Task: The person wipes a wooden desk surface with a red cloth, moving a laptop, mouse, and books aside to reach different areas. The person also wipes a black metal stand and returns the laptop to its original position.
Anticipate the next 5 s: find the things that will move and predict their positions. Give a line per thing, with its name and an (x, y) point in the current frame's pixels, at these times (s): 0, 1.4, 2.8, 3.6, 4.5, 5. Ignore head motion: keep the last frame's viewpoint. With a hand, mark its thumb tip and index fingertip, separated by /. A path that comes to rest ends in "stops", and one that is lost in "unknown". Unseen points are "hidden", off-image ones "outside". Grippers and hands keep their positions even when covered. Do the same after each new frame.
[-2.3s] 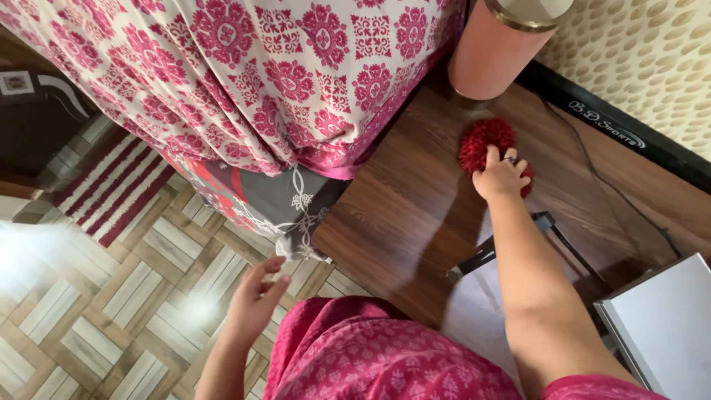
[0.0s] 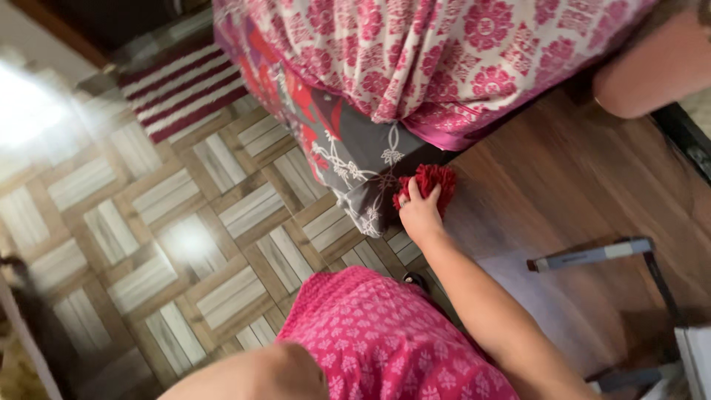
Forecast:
red shaggy cleaning cloth: (429, 187) outside outside outside outside outside
right hand: (411, 216)/(411, 208) outside outside outside outside outside

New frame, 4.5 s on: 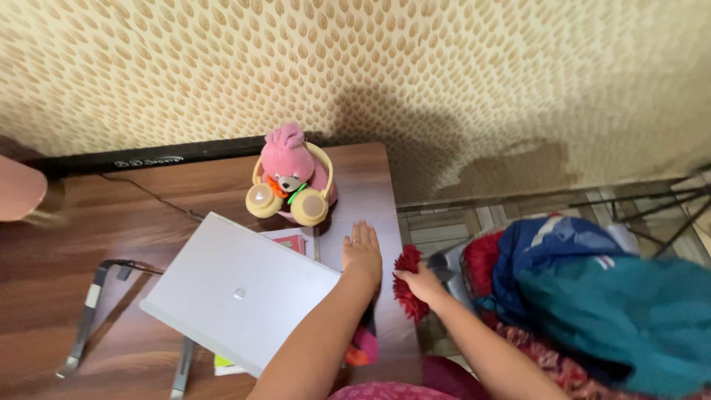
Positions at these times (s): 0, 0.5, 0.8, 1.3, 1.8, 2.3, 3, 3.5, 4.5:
red shaggy cleaning cloth: (409, 283) (387, 194) (375, 156) (332, 143) (405, 165) (315, 135) (414, 185) (376, 223) outside
left hand: (373, 281)/(369, 227) (383, 290)/(356, 222) (381, 291)/(356, 225) (375, 288)/(356, 224) (379, 287)/(356, 220) (371, 284)/(354, 218) (387, 269)/(363, 209) (301, 323)/(302, 301) outside
right hand: (398, 272)/(405, 267) (378, 182)/(379, 183) (358, 156)/(364, 141) (306, 151)/(312, 142) (393, 154)/(404, 153) (314, 140)/(303, 129) (413, 175)/(414, 159) (373, 216)/(369, 195) outside/(144, 363)

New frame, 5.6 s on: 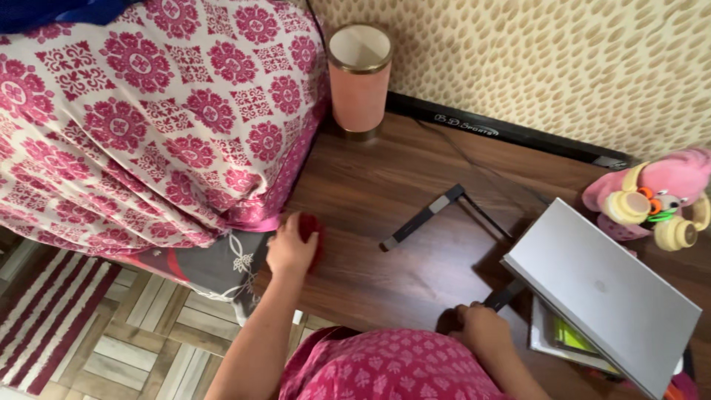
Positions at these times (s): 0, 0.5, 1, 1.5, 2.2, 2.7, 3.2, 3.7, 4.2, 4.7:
red shaggy cleaning cloth: (306, 239) (350, 221) (314, 190) (318, 271) (322, 280) stops
silver HP laptop: (600, 289) (600, 289) (600, 289) (600, 289) (602, 301) (569, 294) (475, 255) (465, 263) (465, 271) (465, 225)
left hand: (318, 237)/(299, 211) (366, 241)/(372, 209) (328, 208)/(325, 180) (329, 291)/(334, 255) (539, 257)/(509, 248) (501, 242)/(478, 249) (417, 209)/(408, 209) (410, 232)/(404, 216) (407, 242)/(404, 228) (407, 212)/(397, 203)
right hand: (452, 335)/(460, 321) (442, 321)/(451, 316) (457, 324)/(464, 320) (492, 310)/(497, 305) (671, 377)/(652, 381) (609, 364)/(610, 368) (500, 325)/(510, 318) (486, 333)/(500, 331) (490, 335)/(493, 331) (503, 273)/(508, 264)

